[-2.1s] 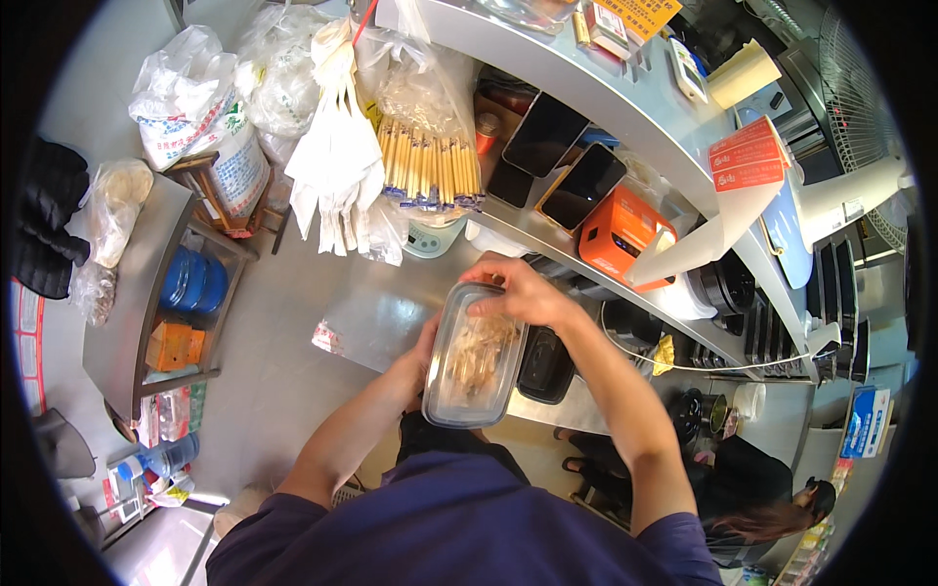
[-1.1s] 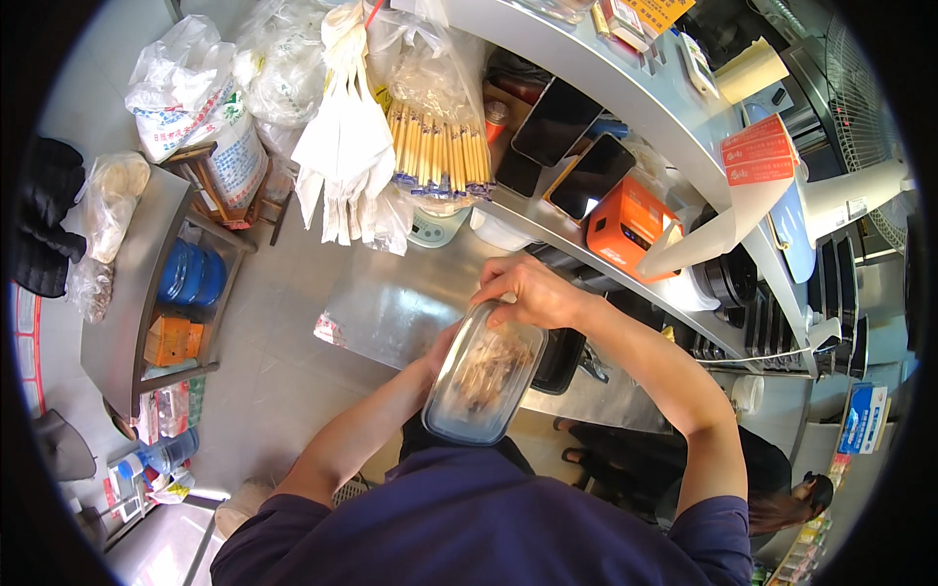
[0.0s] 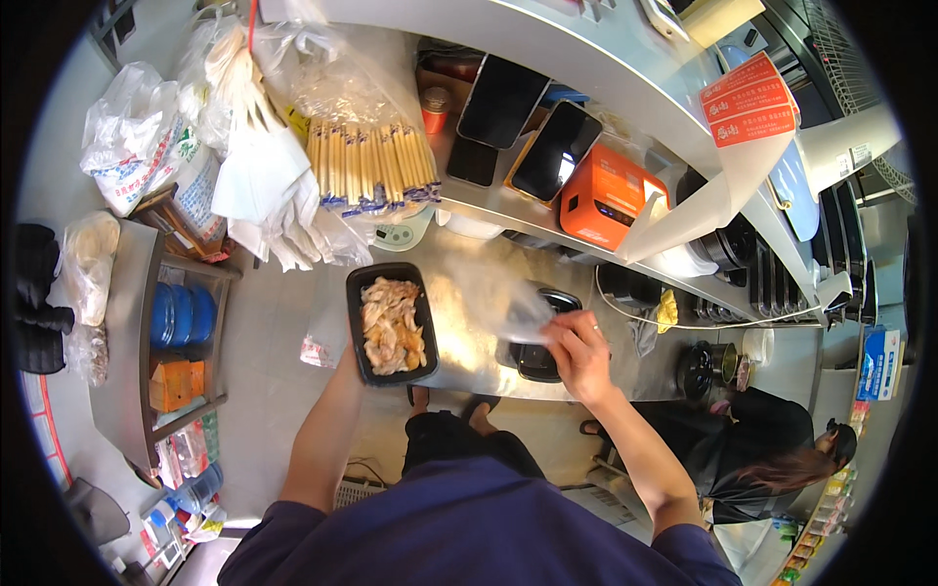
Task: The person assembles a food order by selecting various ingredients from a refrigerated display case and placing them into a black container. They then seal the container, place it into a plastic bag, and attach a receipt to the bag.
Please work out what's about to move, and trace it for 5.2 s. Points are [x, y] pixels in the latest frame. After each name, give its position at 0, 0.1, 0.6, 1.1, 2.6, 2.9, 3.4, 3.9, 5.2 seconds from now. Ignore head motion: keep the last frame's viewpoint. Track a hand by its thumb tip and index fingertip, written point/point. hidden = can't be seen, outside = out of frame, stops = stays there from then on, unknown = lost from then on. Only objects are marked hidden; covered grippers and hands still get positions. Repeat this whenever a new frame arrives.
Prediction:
black takeout container: [391, 324] [385, 336] [475, 338] [573, 338] [716, 385] [745, 268] [735, 269] stops
clear plastic lid: [498, 300] [512, 270] [530, 262] [530, 262] hidden hidden hidden hidden hidden
black takeout container: hidden hidden hidden hidden [842, 235] [842, 235] [842, 235] [878, 252] hidden
clear plastic lid: hidden hidden hidden hidden hidden [856, 236] [856, 236] [888, 260] [459, 402]
left hand: [368, 292]/[408, 290] [369, 304]/[402, 303] [453, 300]/[495, 310] [508, 356]/[498, 347] [490, 328]/[485, 324] [621, 328]/[618, 323] [765, 328]/[765, 319] [843, 339]/[835, 303] unknown
right hand: [545, 340]/[542, 328] [541, 308]/[536, 293] [522, 382]/[511, 367] [569, 387]/[587, 366] [705, 417]/[703, 410] [762, 300]/[753, 294] [857, 284]/[844, 268] [880, 288]/[877, 289] [470, 355]/[443, 333]

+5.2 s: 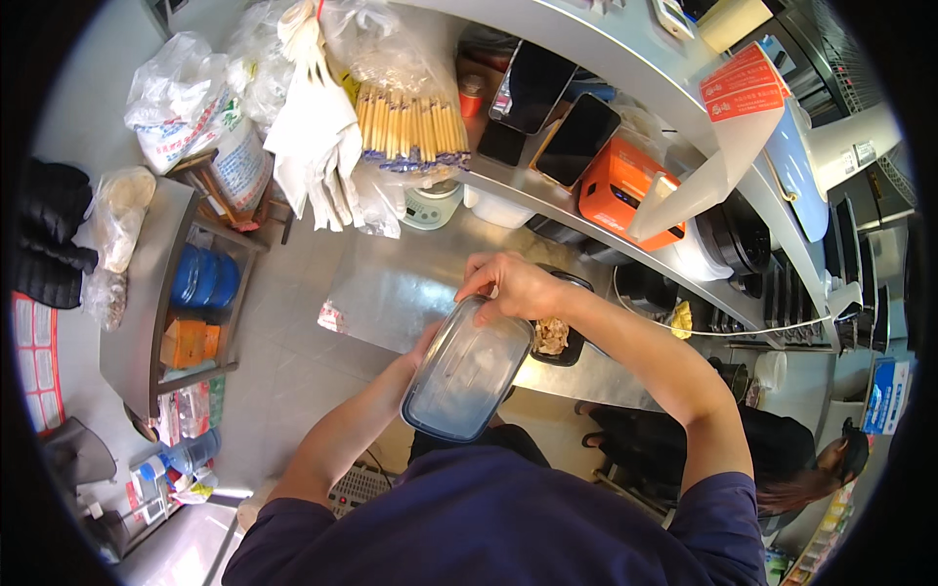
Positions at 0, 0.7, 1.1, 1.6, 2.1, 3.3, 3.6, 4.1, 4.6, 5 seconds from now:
black food container: [557, 325] [557, 325] [557, 325] [557, 325] [557, 325] [570, 318] [586, 326] [611, 328] [580, 349] [609, 352]
black takeout container: hidden [461, 375] [436, 322] [405, 319] [527, 321] [625, 316] [625, 323] [652, 331] [700, 387] [745, 261]
clear plastic lid: [467, 369] [467, 366] [454, 326] [558, 245] hidden hidden hidden hidden hidden hidden
right hand: [483, 325]/[460, 301] [495, 332]/[493, 314] [498, 326]/[505, 329] [546, 266]/[545, 245] [552, 371]/[553, 358] [626, 373]/[641, 349] [635, 382]/[648, 361] [661, 387]/[675, 371] [706, 422]/[705, 414] [767, 299]/[757, 290]

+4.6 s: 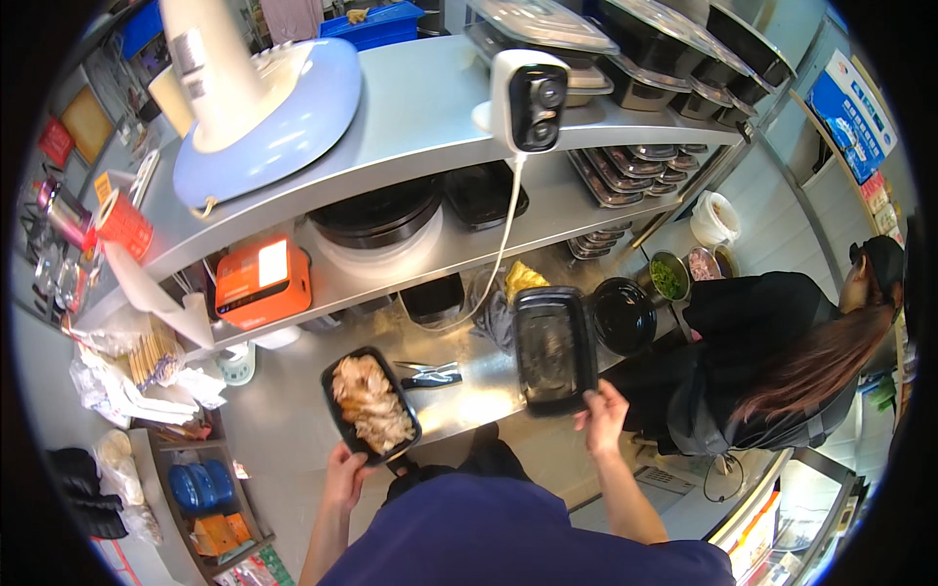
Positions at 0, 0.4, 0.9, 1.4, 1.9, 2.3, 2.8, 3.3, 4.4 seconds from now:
black food container: [371, 406] [389, 396] [554, 467] hidden hidden hidden hidden hidden hidden
black takeout container: [554, 350] [489, 186] hidden hidden hidden hidden hidden hidden hidden
left hand: [365, 452]/[361, 446] [367, 449]/[361, 443] [490, 474]/[503, 462] unknown
right hand: [587, 385]/[581, 375] [542, 197]/[536, 195] [563, 548]/[561, 544] outside outside outside outside outside outside

